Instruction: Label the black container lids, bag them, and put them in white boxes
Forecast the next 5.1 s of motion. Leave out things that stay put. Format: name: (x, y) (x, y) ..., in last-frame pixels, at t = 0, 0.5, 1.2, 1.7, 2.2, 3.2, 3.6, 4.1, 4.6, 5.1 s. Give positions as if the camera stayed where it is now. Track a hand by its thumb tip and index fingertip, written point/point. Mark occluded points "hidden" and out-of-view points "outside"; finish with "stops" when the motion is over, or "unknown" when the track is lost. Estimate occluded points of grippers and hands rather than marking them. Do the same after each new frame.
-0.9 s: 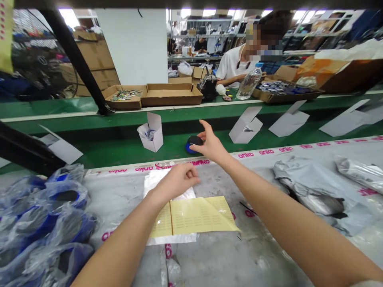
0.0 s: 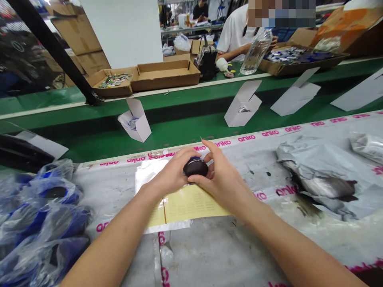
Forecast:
left hand: (200, 177)/(204, 160) (201, 178)/(199, 155) (200, 179)/(197, 156) (201, 179)/(197, 156) (201, 179)/(197, 157) (202, 178)/(198, 156) (200, 178)/(197, 156) (192, 170)/(199, 156) (197, 166)/(197, 155) (192, 163)/(197, 153)
right hand: (192, 175)/(200, 142) (199, 171)/(200, 145) (207, 178)/(201, 173) (206, 178)/(197, 172) (206, 178)/(196, 172) (206, 180)/(196, 170) (205, 183)/(195, 170) (203, 182)/(195, 169) (209, 182)/(200, 166) (191, 163)/(189, 153)

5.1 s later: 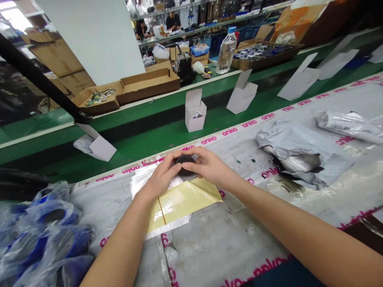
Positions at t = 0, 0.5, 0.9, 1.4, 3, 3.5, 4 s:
left hand: (181, 163)/(185, 154) (157, 144)/(162, 142) (159, 173)/(158, 173) (155, 174)/(154, 173) unknown
right hand: (180, 164)/(177, 155) (181, 171)/(181, 146) (196, 165)/(193, 142) (164, 219)/(166, 212) unknown

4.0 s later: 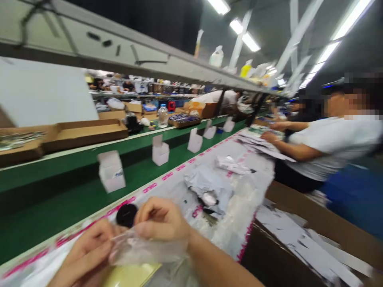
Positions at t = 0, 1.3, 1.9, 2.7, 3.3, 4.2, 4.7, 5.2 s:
blue lid with black top: (127, 215) (127, 215) (118, 216) (104, 217) (108, 223) (54, 196) (50, 201) (40, 205)
clear plastic bag: (144, 249) (120, 225) (111, 228) (82, 220) (91, 232) (38, 202) (38, 206) (32, 208)
right hand: (134, 243)/(143, 230) (145, 215)/(137, 212) (115, 209)/(116, 205) (96, 225)/(109, 220) (117, 229)/(111, 213) (59, 200)/(74, 192) (63, 204)/(61, 198) (62, 208)/(66, 205)

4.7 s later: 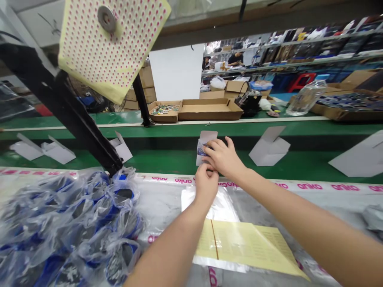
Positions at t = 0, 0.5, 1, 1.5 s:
blue lid with black top: (205, 150) (200, 150) (207, 154) (217, 153)
clear plastic bag: (204, 150) (199, 150) (208, 154) (217, 153)
left hand: (215, 173)/(214, 171) (214, 174)/(211, 173) (211, 164)/(205, 162) (262, 177)/(251, 176)
right hand: (204, 155)/(201, 151) (202, 157)/(201, 156) (209, 162)/(202, 150) (267, 250)/(252, 216)

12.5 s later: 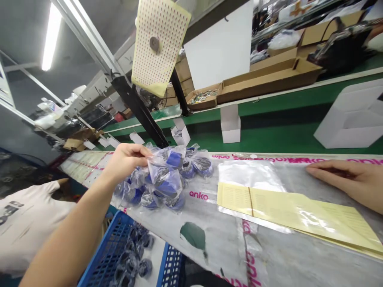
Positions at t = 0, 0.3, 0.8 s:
bunch of bagged blue lids: (168, 173) (170, 164) (210, 202)
left hand: (150, 161)/(150, 159) (157, 155)/(158, 153) (191, 181)/(196, 181)

